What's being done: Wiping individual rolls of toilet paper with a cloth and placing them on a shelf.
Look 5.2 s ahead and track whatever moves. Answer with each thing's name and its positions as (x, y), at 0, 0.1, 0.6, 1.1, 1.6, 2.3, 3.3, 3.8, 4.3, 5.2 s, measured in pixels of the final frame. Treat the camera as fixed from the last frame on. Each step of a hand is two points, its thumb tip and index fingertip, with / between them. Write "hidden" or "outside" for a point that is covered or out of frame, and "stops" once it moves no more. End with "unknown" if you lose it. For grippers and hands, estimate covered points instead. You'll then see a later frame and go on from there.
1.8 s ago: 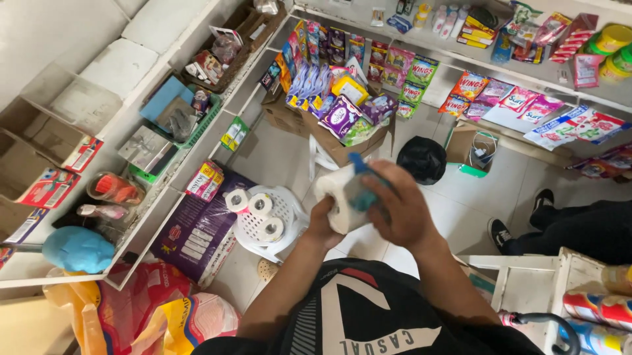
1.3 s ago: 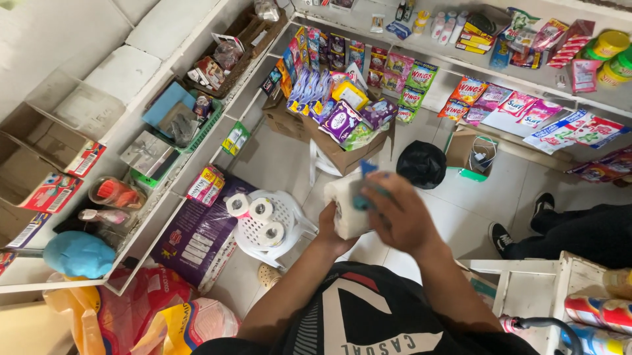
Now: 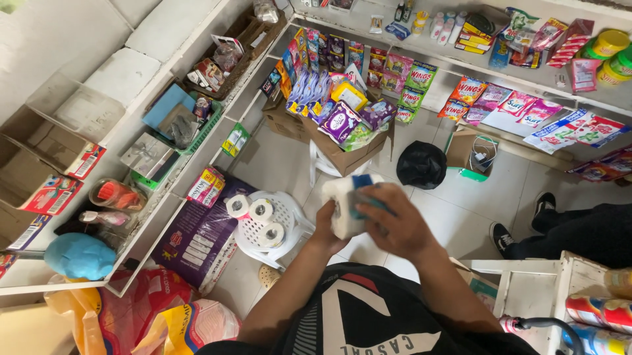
white toilet paper roll with blue label: (348, 205) (353, 202) (348, 203) (342, 202) (350, 197) (335, 197) (328, 192) (333, 198) (336, 199) (361, 185)
teal and dark blue cloth: (365, 196) (353, 206) (356, 200) (365, 195) (345, 209) (364, 187) (349, 186) (352, 188) (360, 189) (391, 190)
left hand: (335, 200)/(354, 194) (334, 197)/(356, 190) (329, 192)/(353, 191) (325, 191)/(347, 190) (329, 194)/(347, 190) (317, 195)/(345, 182) (309, 184)/(337, 180) (321, 190)/(341, 191) (324, 192)/(346, 189) (347, 219)/(334, 188)
right hand: (366, 214)/(355, 205) (356, 221)/(344, 217) (355, 214)/(348, 208) (364, 209)/(356, 203) (343, 228)/(336, 226) (362, 203)/(352, 195) (349, 214)/(341, 189) (352, 204)/(348, 175) (361, 200)/(356, 177) (362, 210)/(385, 167)

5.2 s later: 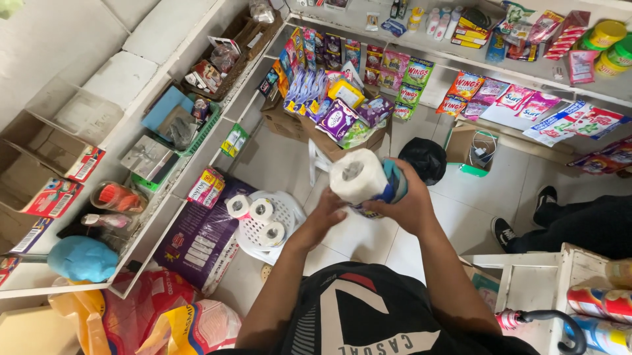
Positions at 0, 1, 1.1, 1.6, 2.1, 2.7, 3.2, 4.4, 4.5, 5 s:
white toilet paper roll with blue label: (360, 180) (337, 203) (328, 201) (327, 198) (334, 206) (328, 204) (327, 208) (333, 208) (334, 213) (346, 188)
teal and dark blue cloth: (390, 185) (362, 182) (351, 187) (350, 188) (352, 192) (338, 204) (345, 214) (359, 217) (360, 226) (361, 209)
left hand: (347, 215)/(334, 185) (321, 210)/(332, 193) (307, 196)/(331, 183) (322, 208)/(330, 189) (316, 202)/(342, 190) (319, 203)/(342, 192) (319, 208)/(338, 201) (317, 208)/(344, 198) (321, 213)/(344, 205) (307, 193)/(346, 184)
right hand: (361, 206)/(384, 162) (365, 199)/(369, 170) (353, 216)/(353, 181) (353, 213)/(349, 184) (354, 213)/(361, 186) (336, 231)/(335, 187) (331, 235)/(339, 181) (348, 229)/(345, 189) (349, 248)/(345, 187) (348, 220)/(364, 172)

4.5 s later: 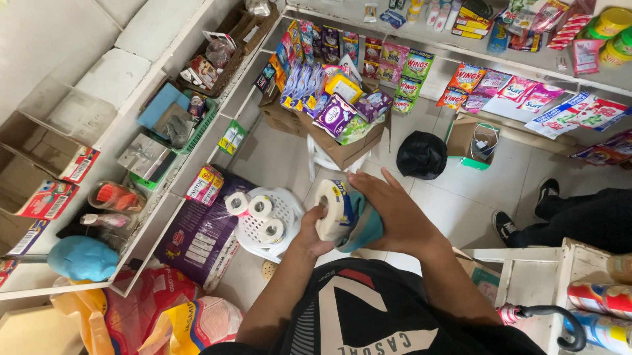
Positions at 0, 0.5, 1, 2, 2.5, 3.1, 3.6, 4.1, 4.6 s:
white toilet paper roll with blue label: (336, 209) (348, 183) (350, 206) (343, 205) (349, 229) (342, 214) (342, 204) (336, 207) (346, 225)
teal and dark blue cloth: (362, 222) (363, 205) (373, 228) (368, 220) (384, 242) (363, 234) (371, 211) (349, 207) (354, 220)
left hand: (322, 209)/(346, 201) (308, 189)/(348, 180) (341, 210)/(354, 198) (327, 203)/(352, 198) (343, 235)/(353, 225) (334, 210)/(342, 218) (327, 201)/(352, 200) (328, 204)/(343, 200) (325, 204)/(345, 200)
right hand: (351, 244)/(348, 183) (350, 216)/(366, 167) (367, 244)/(361, 177) (365, 235)/(358, 183) (375, 261)/(357, 195) (354, 251)/(347, 186) (360, 209)/(382, 182) (346, 217)/(348, 178) (347, 252)/(352, 180)

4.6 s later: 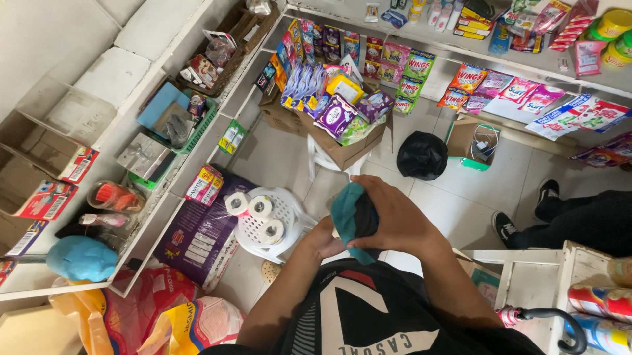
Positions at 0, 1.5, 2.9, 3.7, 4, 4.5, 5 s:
white toilet paper roll with blue label: (346, 222) (327, 204) (341, 207) (341, 214) (335, 209) (327, 213) (326, 215)
left hand: (325, 202)/(345, 197) (300, 201)/(338, 185) (331, 204)/(343, 212) (338, 209)/(348, 205) (325, 210)/(338, 205) (315, 206)/(341, 200) (313, 214)/(335, 199)
right hand: (347, 249)/(352, 177) (349, 238)/(353, 177) (343, 236)/(342, 200) (344, 240)/(350, 220) (346, 232)/(353, 184) (343, 243)/(347, 184) (351, 246)/(352, 181)

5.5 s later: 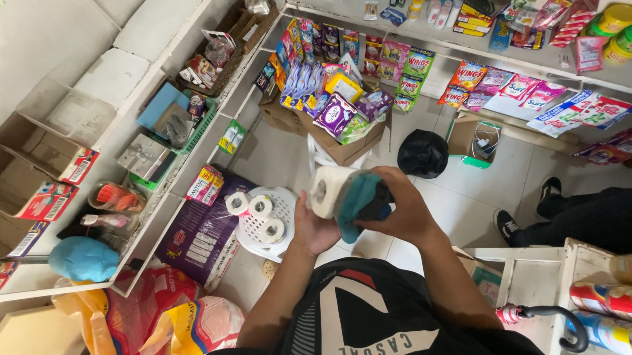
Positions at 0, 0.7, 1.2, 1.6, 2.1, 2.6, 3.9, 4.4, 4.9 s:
white toilet paper roll with blue label: (335, 192) (342, 209) (346, 222) (346, 199) (344, 210) (342, 216) (343, 265) (276, 259) (260, 261)
teal and dark blue cloth: (362, 201) (361, 218) (366, 229) (362, 212) (361, 221) (366, 222) (368, 200) (285, 205) (291, 210)
left hand: (299, 189)/(341, 180) (329, 210)/(350, 211) (346, 219)/(356, 221) (320, 195)/(350, 192) (343, 218)/(356, 207) (337, 217)/(352, 211) (318, 257)/(335, 234) (259, 262)/(280, 264) (254, 265)/(259, 262)
right hand: (352, 219)/(368, 175) (353, 243)/(357, 187) (364, 257)/(357, 198) (359, 232)/(361, 182) (363, 249)/(356, 184) (368, 250)/(358, 189) (360, 203)/(358, 203) (284, 215)/(288, 209) (286, 231)/(285, 228)

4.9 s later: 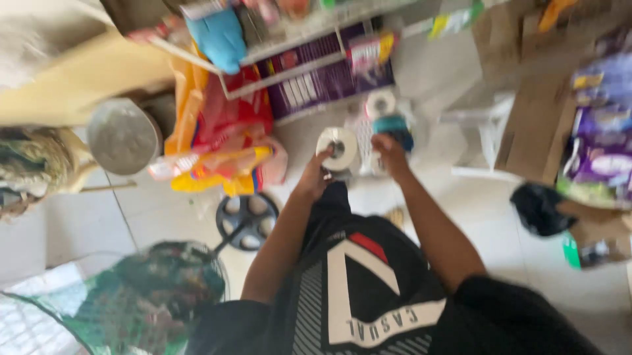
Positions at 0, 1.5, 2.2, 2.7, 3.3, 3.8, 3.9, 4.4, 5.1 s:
white toilet paper roll with blue label: (338, 150) hidden outside outside hidden hidden hidden hidden hidden
teal and dark blue cloth: (392, 132) hidden hidden hidden (394, 149) (363, 177) (364, 173) (375, 193) (424, 222)
white toilet paper roll with blue label: (392, 110) (392, 110) (392, 110) (392, 110) (392, 110) (392, 110) (392, 110) (392, 110) (381, 156)
left hand: (332, 148)/(329, 146) outside outside outside (378, 126)/(381, 119) (336, 180)/(343, 158) (338, 177)/(343, 151) (351, 177)/(365, 162) (362, 159)/(366, 154)
right hand: (373, 145)/(372, 140) outside outside outside (429, 113)/(438, 98) (349, 200)/(362, 183) (351, 198)/(368, 182) (378, 201)/(385, 206) (426, 233)/(433, 236)

